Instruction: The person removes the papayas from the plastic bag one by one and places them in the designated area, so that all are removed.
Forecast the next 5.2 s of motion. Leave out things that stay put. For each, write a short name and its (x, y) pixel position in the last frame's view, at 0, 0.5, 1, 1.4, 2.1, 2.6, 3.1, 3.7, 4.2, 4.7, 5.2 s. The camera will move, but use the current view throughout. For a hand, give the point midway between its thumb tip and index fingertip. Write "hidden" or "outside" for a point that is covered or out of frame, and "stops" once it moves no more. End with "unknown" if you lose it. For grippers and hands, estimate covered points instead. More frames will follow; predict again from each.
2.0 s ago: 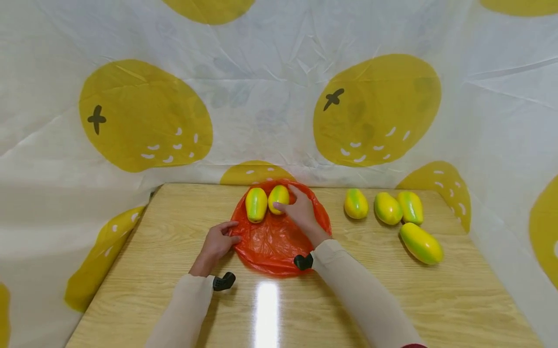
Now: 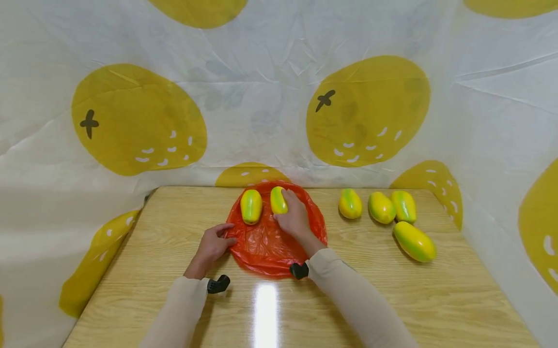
yellow-green papaya: (279, 201) (285, 205) (294, 208) (301, 212) (317, 219) (327, 224) (340, 227) (351, 230) (360, 232) (367, 233) (374, 235)
right hand: (284, 201) (290, 205) (299, 210) (306, 215) (322, 222) (333, 226) (347, 230) (357, 233) (366, 235) (373, 236) (380, 238)

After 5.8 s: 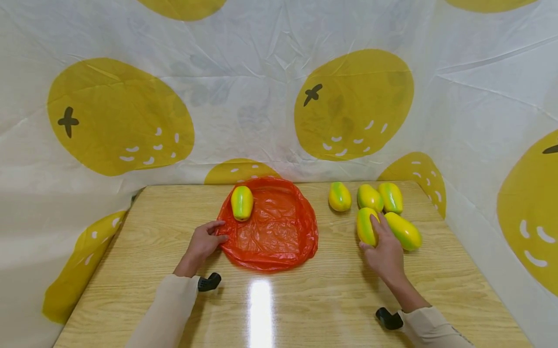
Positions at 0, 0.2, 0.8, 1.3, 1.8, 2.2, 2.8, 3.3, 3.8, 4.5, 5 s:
right hand: (374, 228) (376, 229) (380, 229) (381, 230) (381, 231) (380, 231) (380, 231) (375, 228) (357, 220) (325, 213) (301, 211)

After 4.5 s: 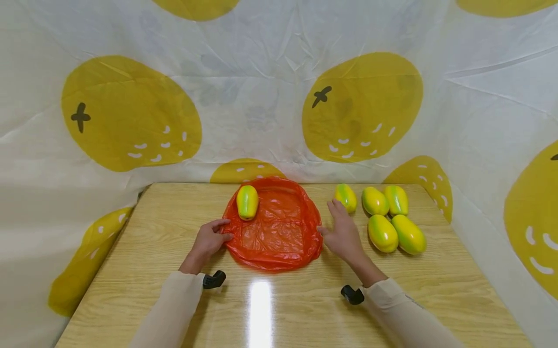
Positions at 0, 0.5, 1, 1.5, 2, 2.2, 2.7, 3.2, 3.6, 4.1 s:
yellow-green papaya: (248, 202) (248, 202) (248, 202) (248, 202) (248, 202) (247, 202) (246, 201) (247, 201) (252, 203) (264, 205)
right hand: (330, 214) (306, 212) (285, 209) (266, 206) (254, 205) (252, 202) (252, 200) (255, 203) (261, 204) (273, 206)

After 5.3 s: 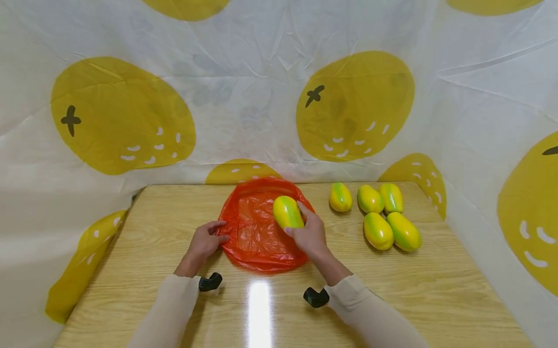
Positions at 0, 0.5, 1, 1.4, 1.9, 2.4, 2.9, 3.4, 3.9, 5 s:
yellow-green papaya: (289, 214) (300, 216) (309, 219) (318, 220) (328, 223) (336, 224) (342, 227) stops
right hand: (298, 214) (310, 218) (320, 220) (329, 222) (339, 225) (347, 226) (353, 229) (357, 230) (358, 229) (353, 228)

